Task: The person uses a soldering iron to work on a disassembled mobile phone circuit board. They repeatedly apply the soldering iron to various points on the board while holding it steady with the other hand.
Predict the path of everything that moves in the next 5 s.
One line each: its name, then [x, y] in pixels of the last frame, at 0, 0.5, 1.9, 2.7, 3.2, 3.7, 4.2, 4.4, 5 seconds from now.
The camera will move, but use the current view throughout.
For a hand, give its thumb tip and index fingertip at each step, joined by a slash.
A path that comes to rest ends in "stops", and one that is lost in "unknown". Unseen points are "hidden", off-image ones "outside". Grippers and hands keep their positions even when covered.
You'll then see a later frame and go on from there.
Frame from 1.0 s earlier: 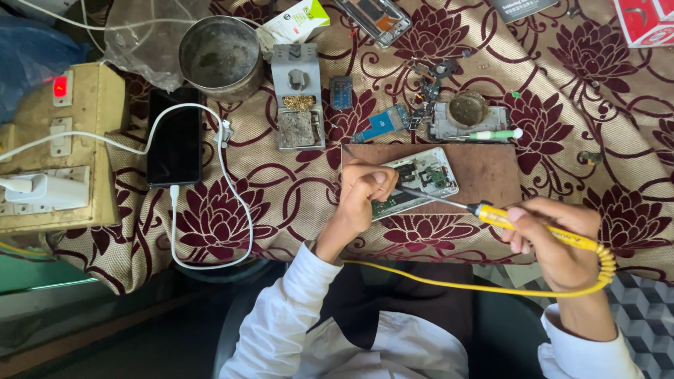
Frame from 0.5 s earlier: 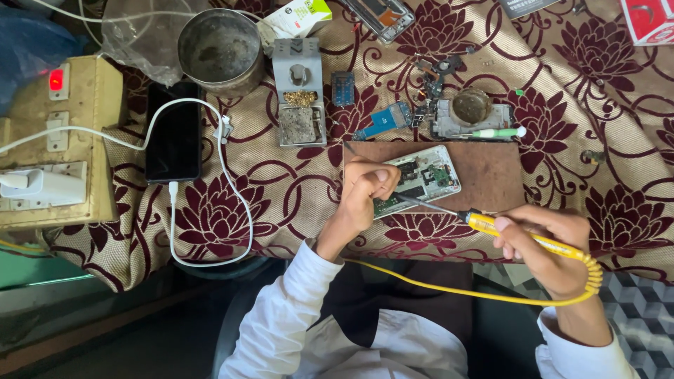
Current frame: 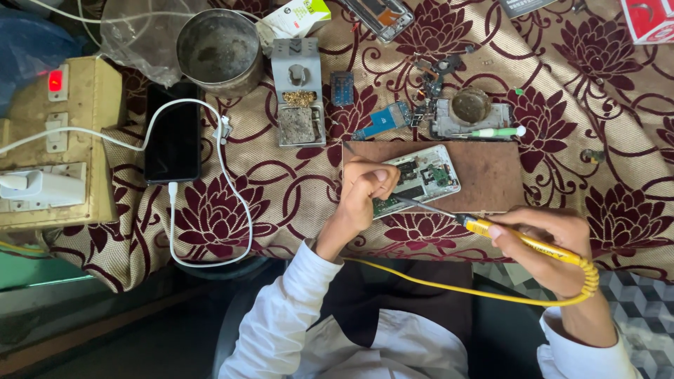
yellow soldering iron: [479, 225] [487, 220] [493, 238] [483, 241] stops
right hand: [498, 233]/[494, 222] [506, 218]/[498, 230] [502, 248]/[504, 226] [498, 247]/[500, 240] [504, 244]/[496, 241] [493, 251]/[493, 242] [495, 244]/[494, 245] [491, 251]/[490, 243] [495, 250]/[496, 237]

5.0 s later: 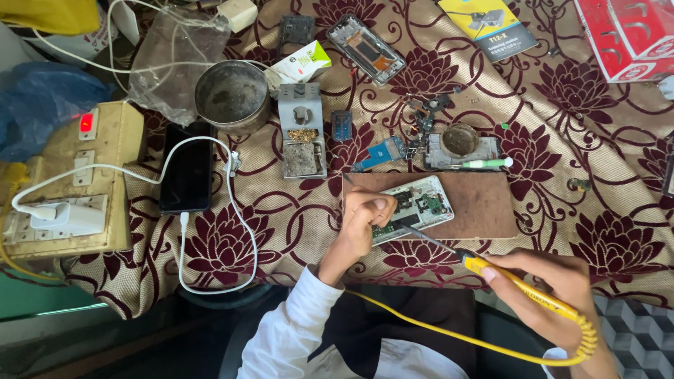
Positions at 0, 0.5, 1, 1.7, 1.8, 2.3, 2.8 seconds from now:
yellow soldering iron: [477, 265] [472, 269] [470, 266] [458, 250] [455, 247] [458, 273] [481, 253]
right hand: [489, 274]/[489, 262] [486, 276]/[487, 266] [487, 269]/[485, 269] [472, 255]/[479, 264] [468, 250]/[481, 263] [470, 280]/[473, 274] [496, 256]/[496, 250]

